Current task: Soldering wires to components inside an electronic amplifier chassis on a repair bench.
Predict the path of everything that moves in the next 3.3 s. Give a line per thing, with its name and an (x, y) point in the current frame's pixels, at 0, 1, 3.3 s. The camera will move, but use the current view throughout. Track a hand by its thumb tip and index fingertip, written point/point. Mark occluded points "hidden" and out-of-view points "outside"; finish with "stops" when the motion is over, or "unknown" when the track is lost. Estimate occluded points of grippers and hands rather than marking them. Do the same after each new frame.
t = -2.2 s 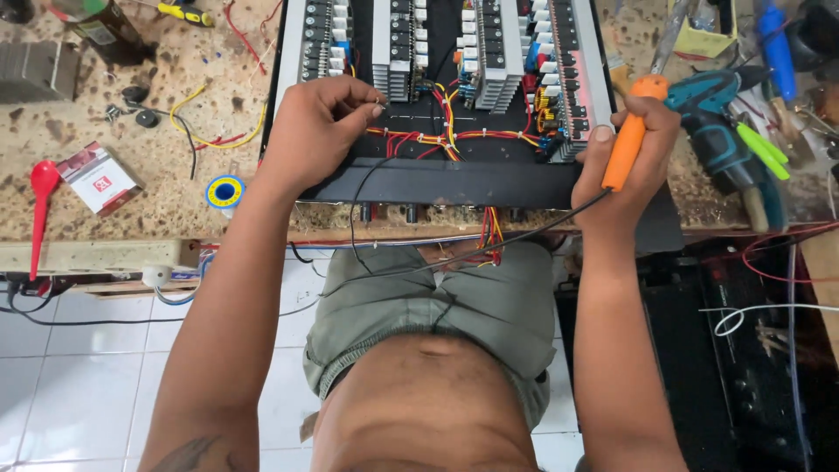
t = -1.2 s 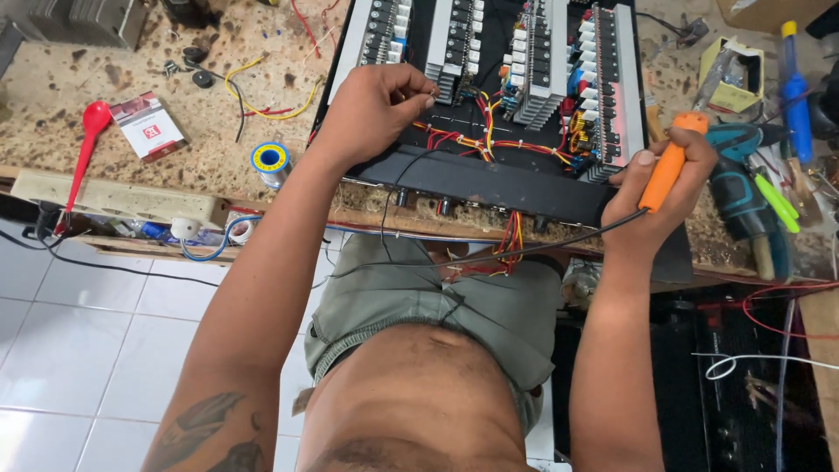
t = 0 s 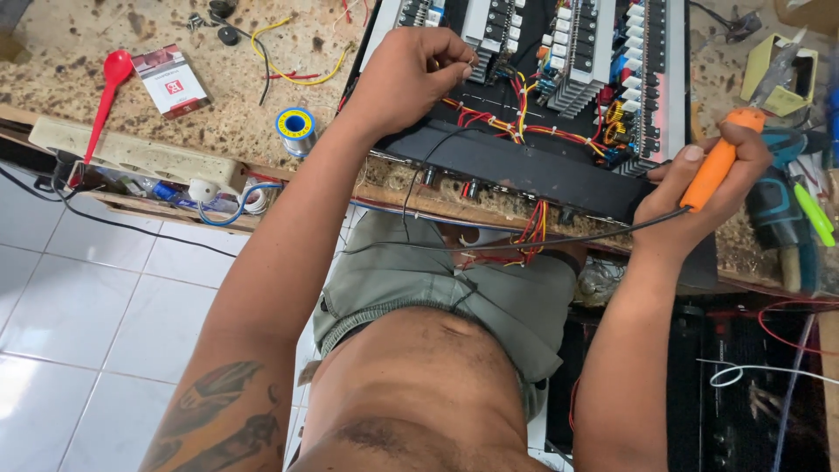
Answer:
orange-handled soldering iron: (741, 125) (741, 126) (719, 154)
thin black wire: (437, 146) (439, 144) (463, 138)
left hand: (465, 67)/(465, 71) (465, 68)/(468, 72) (501, 18)/(495, 30)

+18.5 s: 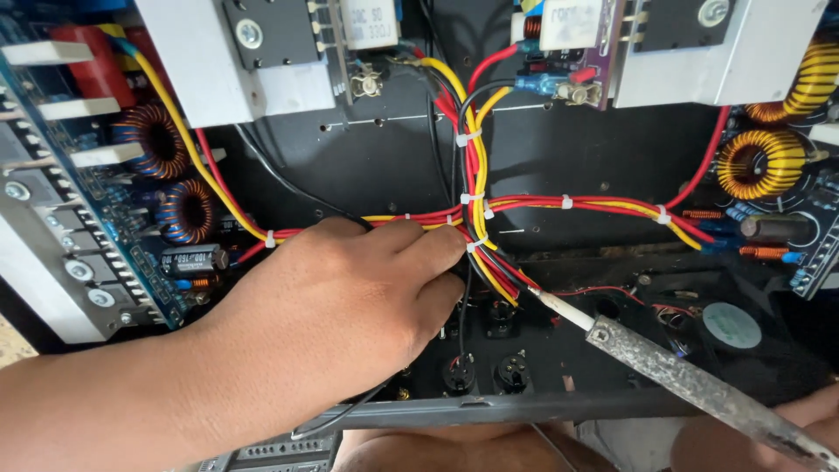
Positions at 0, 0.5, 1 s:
thin black wire: (321, 207) (330, 213) outside
left hand: (418, 291)/(416, 308) (403, 309)/(427, 313) (436, 471)/(479, 406)

